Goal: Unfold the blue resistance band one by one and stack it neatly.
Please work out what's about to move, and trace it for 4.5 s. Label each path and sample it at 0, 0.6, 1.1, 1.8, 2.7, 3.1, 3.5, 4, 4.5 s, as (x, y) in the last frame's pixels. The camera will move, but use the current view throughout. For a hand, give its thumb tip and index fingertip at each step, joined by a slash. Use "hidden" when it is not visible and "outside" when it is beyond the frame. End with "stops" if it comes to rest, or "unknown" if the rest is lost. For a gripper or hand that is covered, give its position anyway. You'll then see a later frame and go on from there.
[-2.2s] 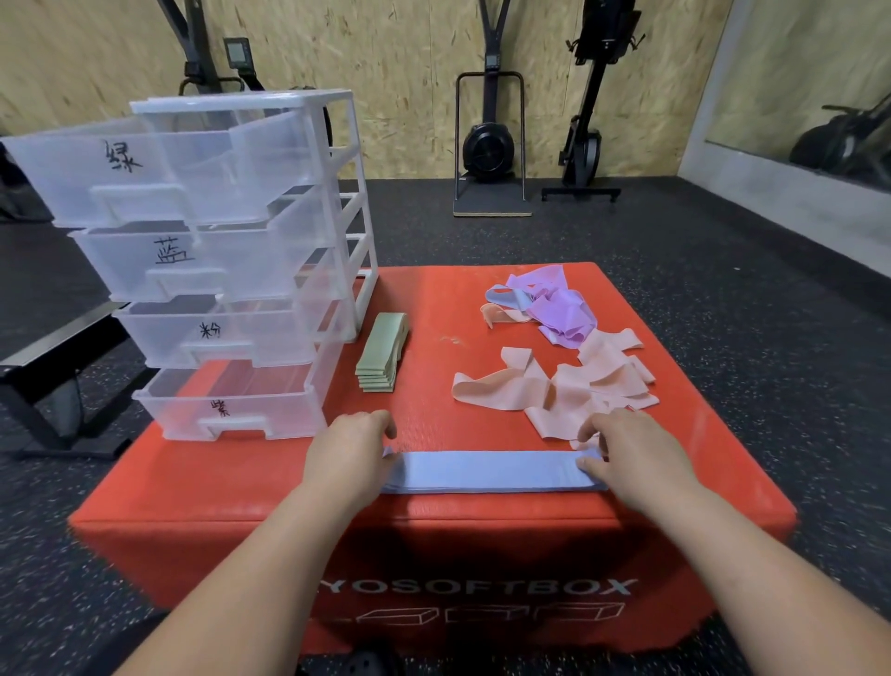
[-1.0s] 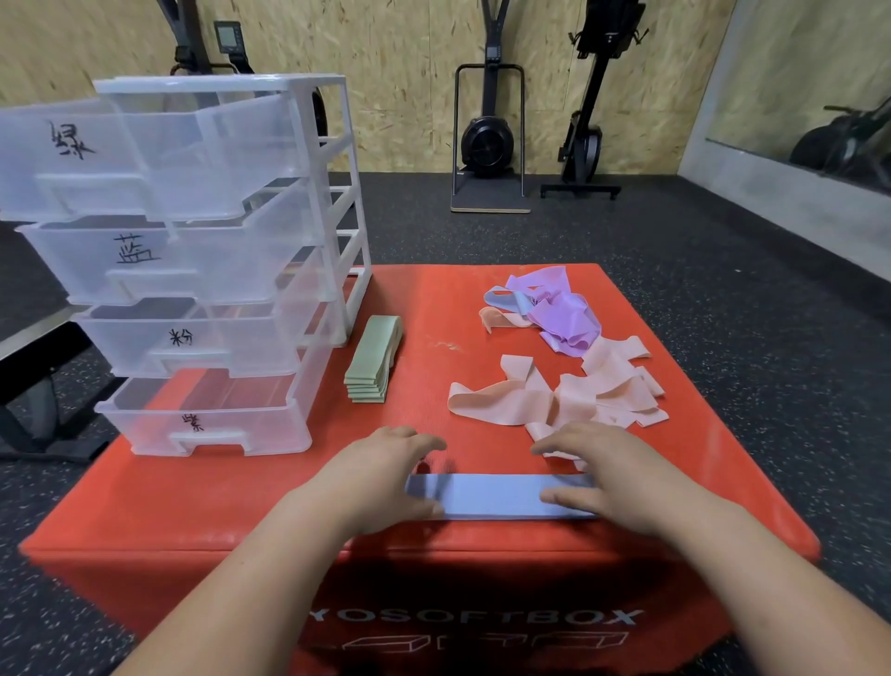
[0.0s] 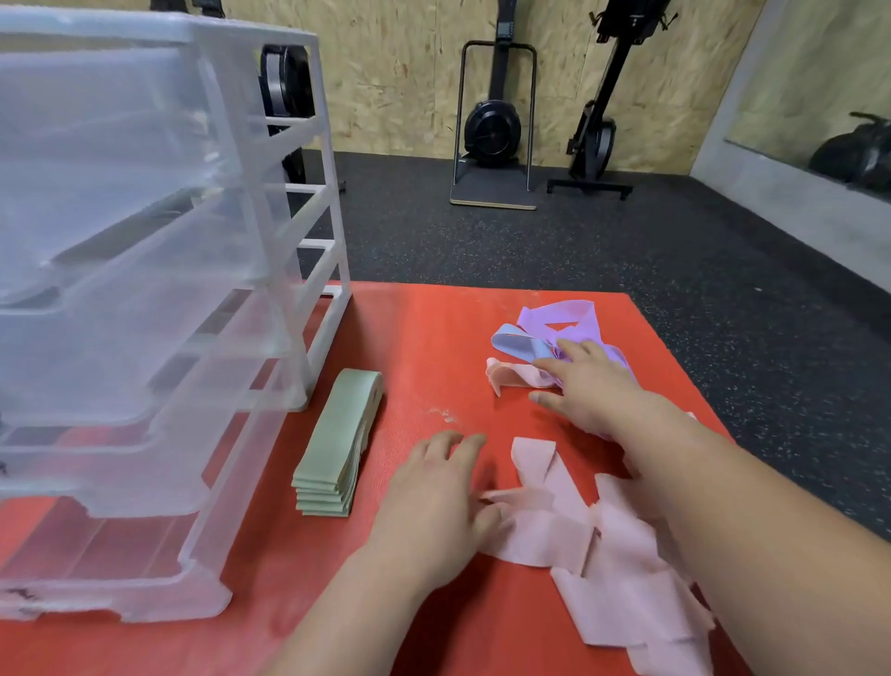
blue resistance band: (519, 343) (591, 342) (627, 505) (562, 527) (545, 483) (538, 496) (532, 487) (540, 509) (545, 523)
left hand: (504, 496)/(482, 421) (541, 503)/(502, 417) (537, 556)/(516, 477) (557, 513)/(545, 456) (437, 449)/(438, 428) (404, 449)/(401, 422) (386, 456)/(388, 426) (393, 476)/(421, 470) (446, 474)/(447, 471)
right hand: (531, 393)/(534, 363) (589, 337)/(594, 312) (650, 456)/(649, 472) (574, 519)/(580, 466) (682, 457)/(688, 433) (647, 512)/(642, 487) (662, 528)/(655, 479) (673, 510)/(657, 484) (660, 547)/(629, 494)

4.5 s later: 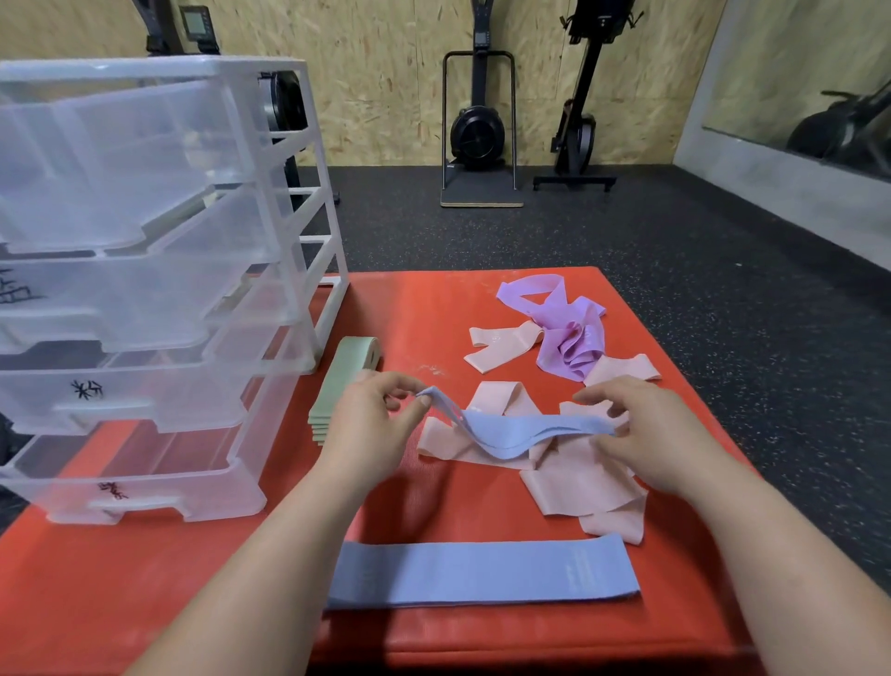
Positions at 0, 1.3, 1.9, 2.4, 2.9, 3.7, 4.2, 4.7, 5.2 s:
blue resistance band: (511, 433) (499, 382) (515, 440) (484, 436) (446, 415) (484, 576) stops
left hand: (427, 394)/(427, 392) (382, 351)/(397, 346) (446, 395)/(436, 370) (489, 390)/(490, 381) (327, 334)/(335, 336) (327, 556)/(335, 513) (360, 563)/(355, 499) (371, 600)/(391, 514) (373, 612)/(398, 511)
right hand: (601, 441)/(575, 403) (575, 401)/(575, 384) (567, 399)/(570, 357) (495, 413)/(506, 381) (509, 470)/(501, 439) (606, 556)/(602, 522) (589, 565)/(582, 519) (577, 609)/(546, 521) (608, 611)/(564, 516)

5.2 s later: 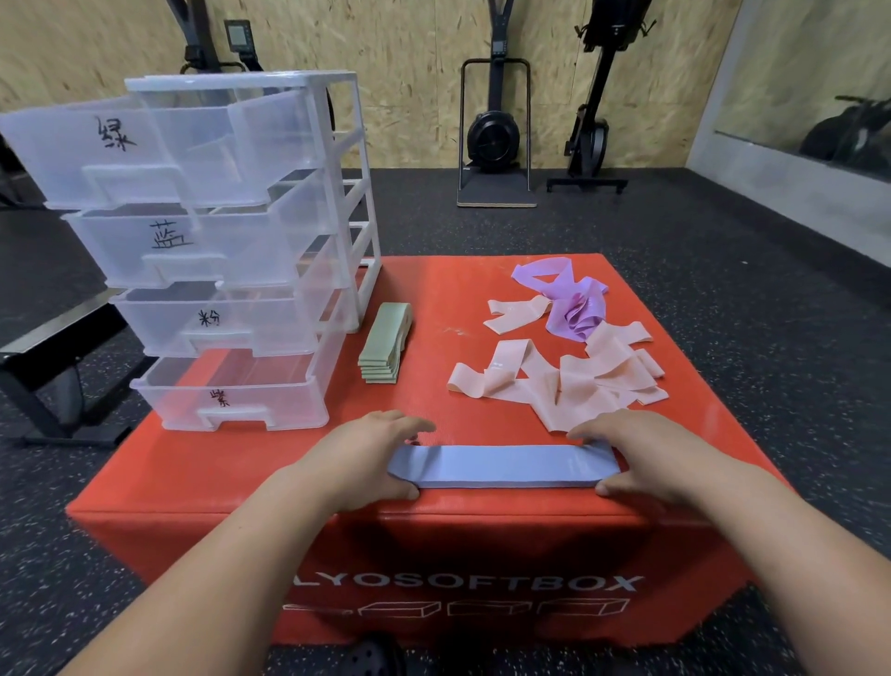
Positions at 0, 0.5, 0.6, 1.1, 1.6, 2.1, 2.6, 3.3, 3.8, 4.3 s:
stack of blue resistance bands: (501, 468) (505, 468) (506, 467) (504, 465) (498, 466) (498, 466) (511, 466) (515, 469) (463, 446) (399, 461)
left hand: (418, 487)/(436, 418) (435, 485)/(450, 417) (454, 484)/(469, 421) (485, 476)/(492, 445) (482, 481)/(485, 448) (491, 483)/(484, 453) (509, 456)/(508, 434) (518, 428)/(505, 441) (429, 396)/(425, 403) (335, 443)/(321, 463)
right hand: (596, 492)/(565, 429) (597, 472)/(584, 413) (606, 432)/(603, 397) (603, 456)/(620, 448) (599, 470)/(621, 472) (593, 473)/(611, 447) (581, 440)/(589, 413) (540, 465)/(549, 393) (463, 476)/(466, 393) (429, 488)/(432, 419)

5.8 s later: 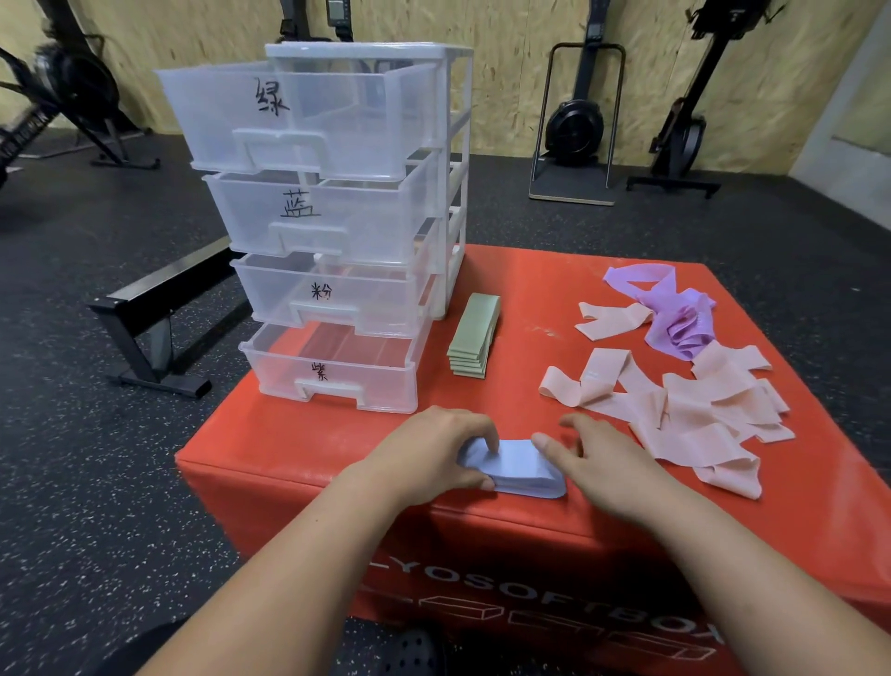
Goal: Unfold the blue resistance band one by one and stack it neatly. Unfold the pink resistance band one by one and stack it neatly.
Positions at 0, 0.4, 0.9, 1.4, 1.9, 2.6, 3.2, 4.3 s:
stack of blue resistance bands: (512, 467) (508, 452) (532, 385) (538, 334) (535, 332) (532, 342) stops
pink resistance band: (594, 382) (594, 382) (594, 382) (594, 382) (594, 382) (593, 382) (623, 452) (602, 431)
left hand: (495, 484)/(492, 445) (499, 462)/(476, 437) (528, 387)/(520, 379) (528, 341)/(520, 307) (535, 348)/(535, 333) (545, 356)/(546, 331) (619, 491)/(621, 456) (587, 415)/(588, 417)
right hand: (534, 443)/(558, 413) (527, 459)/(535, 411) (551, 345)/(541, 303) (547, 317)/(546, 292) (544, 317)/(543, 305) (599, 409)/(591, 397) (642, 491)/(636, 455) (624, 447)/(608, 435)

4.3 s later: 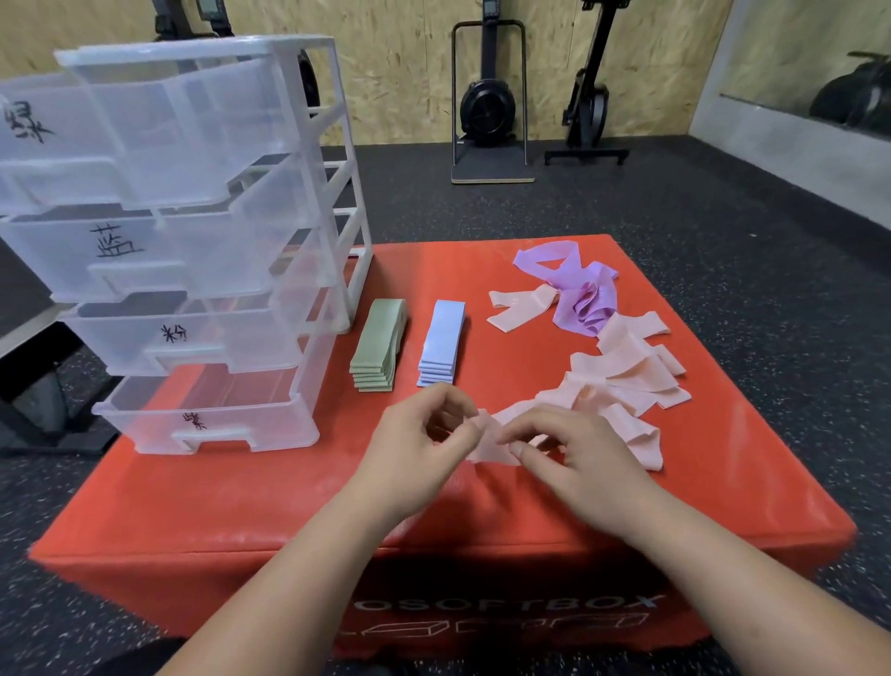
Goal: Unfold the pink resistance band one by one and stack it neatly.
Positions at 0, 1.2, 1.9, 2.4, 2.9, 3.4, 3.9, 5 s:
pink resistance band: (494, 436) (445, 449) (429, 433) (497, 502) (501, 496) stops
pink resistance band: (620, 422) (620, 422) (620, 422) (620, 422) (592, 424) (599, 380) (583, 388) (558, 388)
left hand: (476, 423)/(476, 425) (334, 432)/(333, 421) (309, 440)/(316, 424) (380, 479)/(376, 459) (430, 452)/(434, 435) (506, 400)/(517, 386) (547, 395)/(538, 354) (508, 363)/(518, 363)
right hand: (519, 448)/(501, 439) (543, 438)/(536, 425) (542, 410)/(542, 395) (618, 499)/(625, 477) (624, 460)/(630, 439) (624, 354)/(628, 351) (585, 346)/(588, 346) (589, 370)/(570, 344)

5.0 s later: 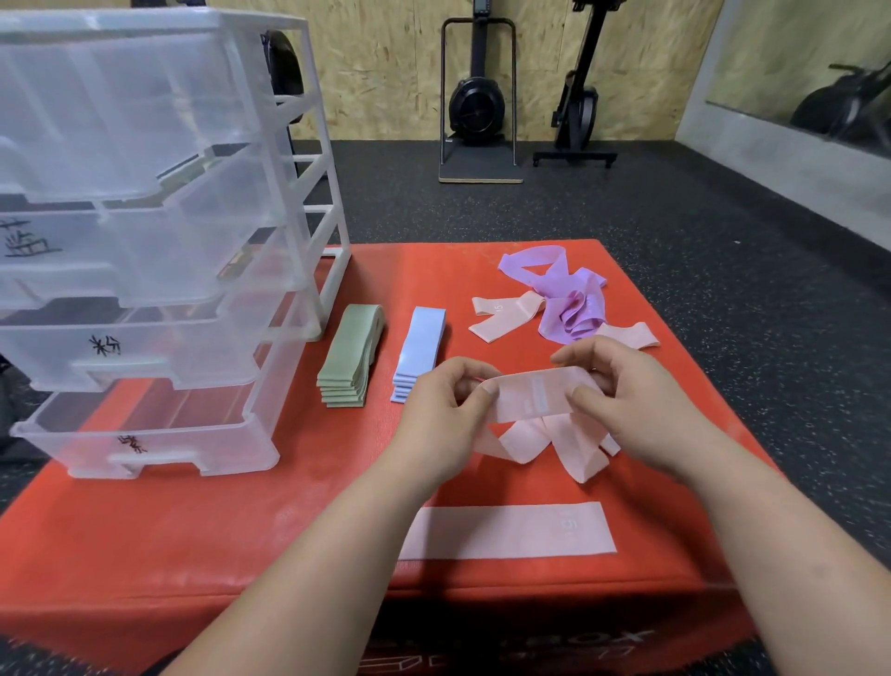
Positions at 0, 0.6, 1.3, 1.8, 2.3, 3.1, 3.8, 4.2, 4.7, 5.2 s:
pink resistance band: (543, 408) (547, 396) (526, 415) (559, 368) (575, 400) (579, 440) (590, 447) (547, 506) (512, 531) (541, 399)
left hand: (488, 382)/(500, 382) (514, 388)/(511, 354) (518, 380)/(525, 379) (496, 420)/(499, 414) (464, 436)/(458, 436) (450, 444)/(471, 413) (438, 429)/(434, 430) (417, 421)/(417, 409) (489, 407)/(470, 383) (475, 439)/(470, 440)
right hand: (576, 391)/(556, 362) (565, 350)/(553, 317) (536, 367)/(534, 324) (639, 298)/(634, 292) (671, 346)/(673, 343) (664, 406)/(666, 393) (684, 409)/(683, 406) (644, 437)/(647, 423) (501, 414)/(488, 400) (629, 295)/(633, 282)

